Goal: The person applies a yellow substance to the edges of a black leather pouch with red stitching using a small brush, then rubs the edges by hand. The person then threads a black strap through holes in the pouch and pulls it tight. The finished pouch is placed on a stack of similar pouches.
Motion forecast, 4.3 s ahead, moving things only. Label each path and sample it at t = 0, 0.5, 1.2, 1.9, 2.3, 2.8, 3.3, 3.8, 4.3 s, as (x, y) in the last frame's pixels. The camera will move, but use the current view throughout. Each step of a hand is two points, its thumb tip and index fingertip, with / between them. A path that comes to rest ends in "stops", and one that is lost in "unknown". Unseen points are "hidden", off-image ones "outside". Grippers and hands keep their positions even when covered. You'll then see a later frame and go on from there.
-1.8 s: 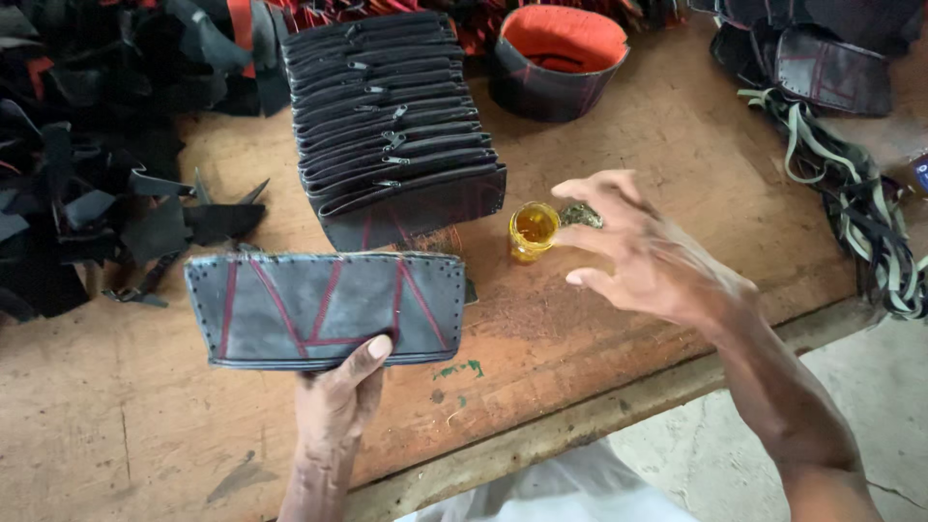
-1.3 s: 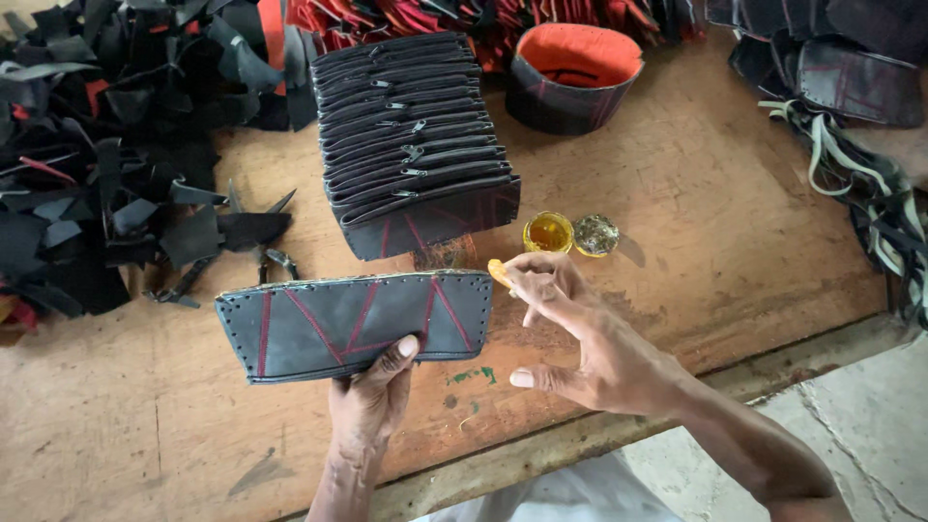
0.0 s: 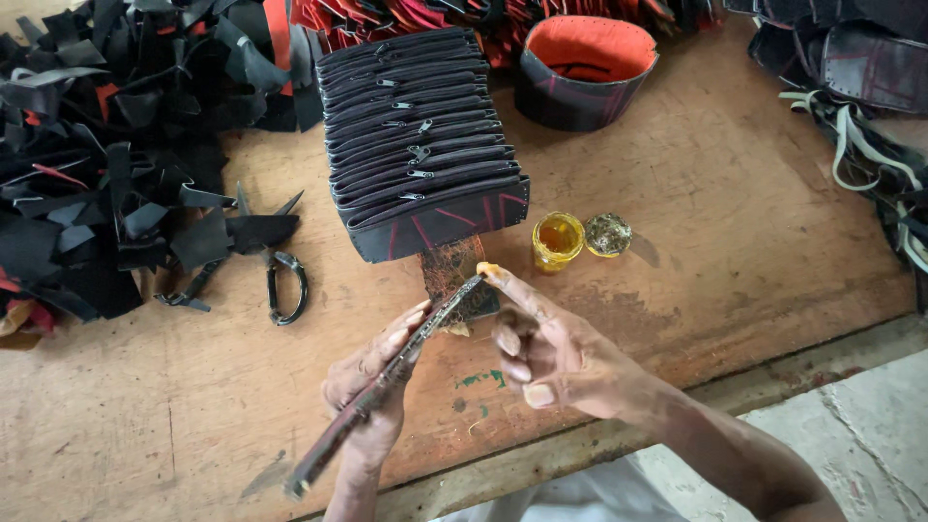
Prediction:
black leather pouch with red stitching: (380, 383) (382, 367) (349, 355) (306, 329) (332, 328) (338, 325) (349, 328) (344, 328) (338, 323)
left hand: (415, 354)/(408, 331) (412, 352)/(399, 327) (402, 354)/(379, 326) (364, 371)/(341, 325) (386, 370)/(345, 323) (368, 357)/(349, 313) (372, 355)/(368, 323) (367, 354)/(360, 319) (358, 348)/(360, 329)
right hand: (535, 404)/(493, 278) (552, 364)/(527, 262) (507, 335)/(489, 269) (609, 280)/(579, 226) (578, 279)/(559, 242) (652, 245)/(718, 150) (460, 419)/(422, 312) (465, 378)/(454, 342) (456, 347)/(402, 355)

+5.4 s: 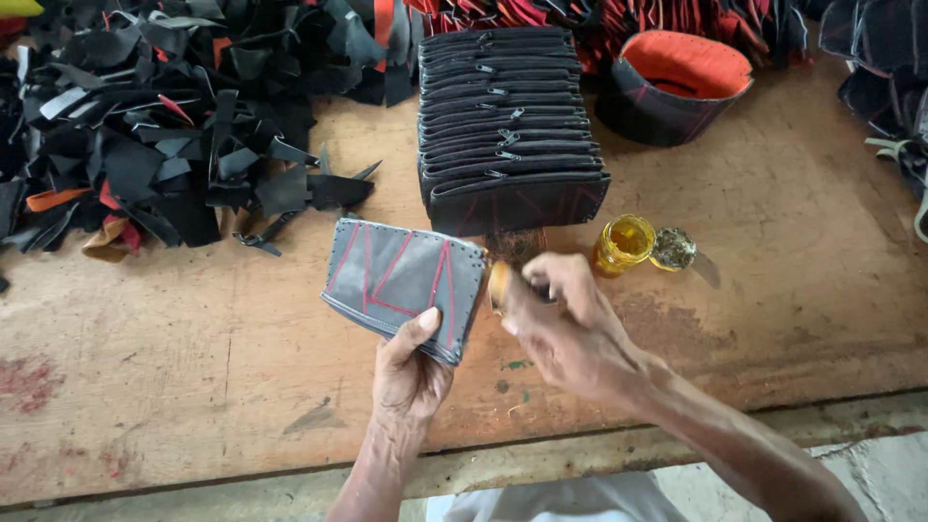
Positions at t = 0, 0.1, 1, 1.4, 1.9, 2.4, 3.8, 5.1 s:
black leather pouch with red stitching: (406, 286) (408, 286) (381, 282) (374, 285) (373, 282) (374, 283) (370, 332) (334, 349)
left hand: (429, 316)/(426, 279) (430, 319)/(428, 281) (435, 321)/(409, 282) (433, 319)/(403, 280) (430, 317)/(400, 276) (424, 312)/(399, 273) (431, 318)/(416, 289) (356, 303)/(365, 323)
right hand: (507, 320)/(498, 272) (507, 325)/(493, 289) (533, 317)/(494, 314) (517, 333)/(473, 315) (538, 345)/(486, 335) (535, 334)/(478, 326) (633, 268)/(620, 230) (501, 399)/(480, 341)

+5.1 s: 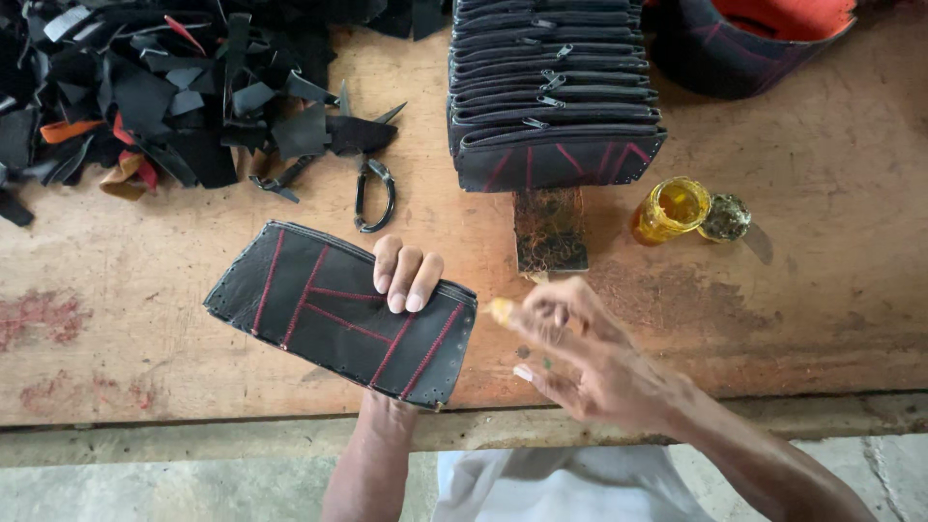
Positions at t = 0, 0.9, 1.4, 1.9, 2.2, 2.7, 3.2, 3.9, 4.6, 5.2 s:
black leather pouch with red stitching: (345, 315) (338, 315) (340, 304) (338, 317) (336, 316) (330, 314) (324, 316) (333, 325) (580, 159) (588, 146)
left hand: (368, 267)/(378, 288) (378, 272)/(379, 300) (370, 269)/(374, 286) (366, 268)/(376, 291) (358, 272)/(375, 295) (358, 261)/(371, 288) (350, 263)/(361, 286) (345, 272)/(359, 292) (529, 165)/(527, 134) (558, 156)/(557, 130)
right hand: (522, 372)/(502, 313) (667, 258)/(658, 206) (737, 224)/(793, 175) (510, 411)/(480, 313) (519, 400)/(482, 338) (516, 381)/(469, 355) (512, 393)/(456, 386) (514, 408)/(475, 395) (705, 267)/(840, 178) (752, 268)/(897, 177)

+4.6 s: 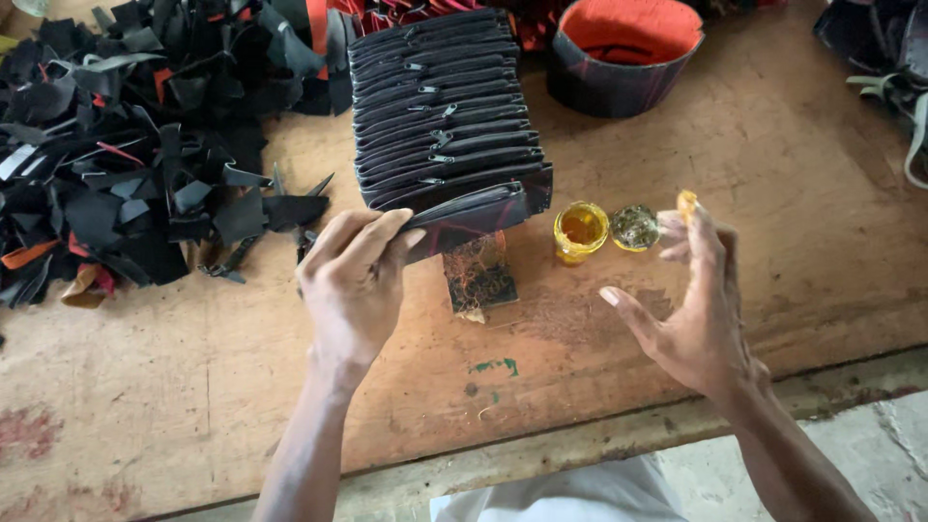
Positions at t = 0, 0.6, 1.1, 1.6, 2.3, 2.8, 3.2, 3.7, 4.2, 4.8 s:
black leather pouch with red stitching: (442, 225) (468, 207) (474, 201) (463, 217) stops
small jar of yellow glue: (580, 233) (580, 233) (580, 233) (580, 233) (608, 268) (567, 314) (528, 334) (496, 333) (485, 324) (500, 340)
glue-crusted yellow jar lid: (634, 228) (634, 228) (634, 228) (638, 207) (635, 248) (587, 292) (539, 306) (500, 315) (490, 309) (504, 321)
left hand: (413, 230)/(401, 206) (455, 211)/(447, 189) (460, 206)/(450, 175) (574, 299)/(532, 220) (625, 308)/(612, 237) (580, 350)/(580, 302) (556, 361)/(534, 295) (533, 353)/(511, 288) (519, 334)/(484, 288) (524, 355)/(503, 313)
right hand: (611, 292)/(695, 200) (656, 286)/(748, 190) (624, 272)/(695, 152) (619, 229)/(658, 135) (655, 289)/(640, 155) (610, 326)/(584, 208) (543, 349)/(548, 226) (517, 367)/(496, 286) (517, 327)/(508, 294) (533, 340)/(514, 317)

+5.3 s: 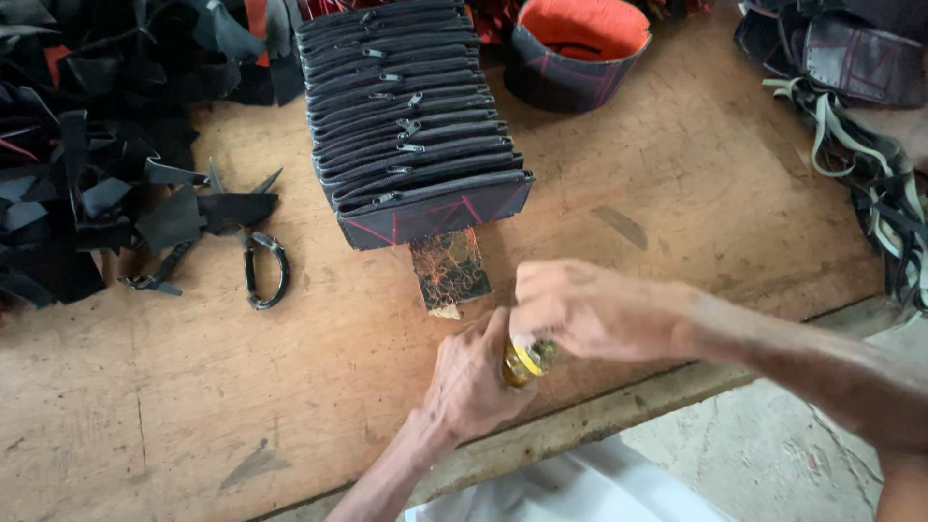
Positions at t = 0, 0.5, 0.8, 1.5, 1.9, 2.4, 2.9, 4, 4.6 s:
small jar of yellow glue: (523, 361) (503, 362) (500, 363) (486, 352) (480, 333) (484, 331) (498, 339) (513, 355) (536, 351)
glue-crusted yellow jar lid: (536, 351) (514, 360) (516, 363) (490, 349) (481, 326) (488, 314) (511, 327) (529, 350) (556, 344)
left hand: (530, 373)/(516, 322) (548, 379)/(525, 326) (539, 387)/(523, 328) (516, 350)/(490, 307) (509, 333)/(479, 293) (517, 338)/(475, 296) (522, 350)/(499, 310) (540, 380)/(517, 324) (559, 359)/(540, 306)
right hand: (532, 341)/(535, 347) (536, 388)/(510, 361) (542, 376)/(524, 358) (519, 354)/(509, 326) (516, 372)/(507, 310) (526, 330)/(511, 291) (526, 372)/(538, 349) (521, 417)/(523, 334) (557, 410)/(574, 342)

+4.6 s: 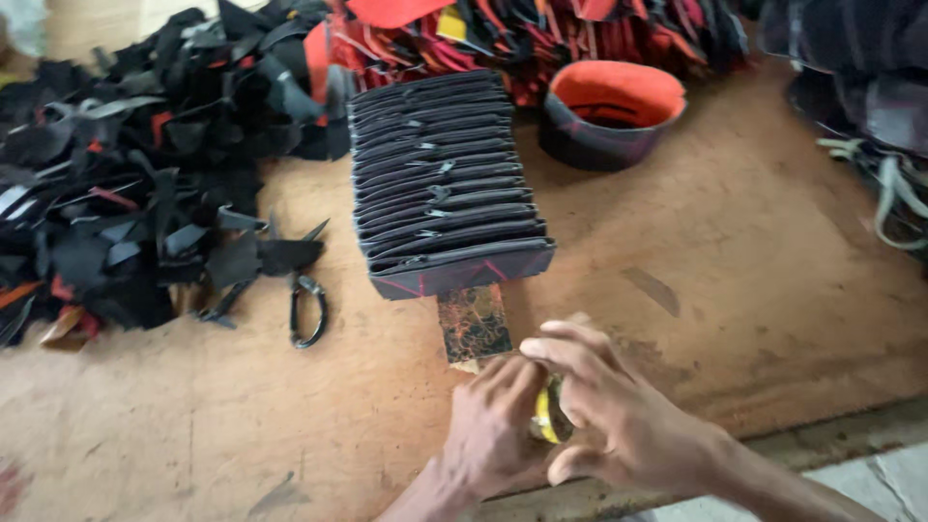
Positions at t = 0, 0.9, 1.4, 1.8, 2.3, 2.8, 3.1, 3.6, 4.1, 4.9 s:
small jar of yellow glue: (541, 412) (690, 273) (664, 261) (667, 261) (672, 236) stops
glue-crusted yellow jar lid: (555, 409) (719, 270) (686, 253) (687, 254) (684, 222) stops
black-handled scissors: (281, 278) (281, 278) (281, 278) (257, 227) (279, 240) stops
open leather pouch with orange lining: (610, 113) (610, 113) (610, 113) (610, 113) (610, 113) (610, 113) (610, 113) (683, 147) (522, 392) (538, 425)
left hand: (565, 422)/(545, 368) (535, 438)/(541, 399) (350, 341)/(315, 311) (284, 257)/(269, 259) (332, 282)/(315, 247) (561, 324)/(592, 260) (614, 322)/(653, 261) (543, 339)/(492, 261) (471, 428)/(437, 349) (623, 333)/(583, 228)
right hand: (551, 478)/(572, 409) (665, 289)/(728, 224) (639, 282)/(712, 216) (647, 288)/(723, 218) (695, 254)/(751, 204) (702, 150)/(716, 99) (619, 145)/(623, 47) (720, 247)/(750, 202) (583, 487)/(543, 311) (742, 343)/(604, 206)

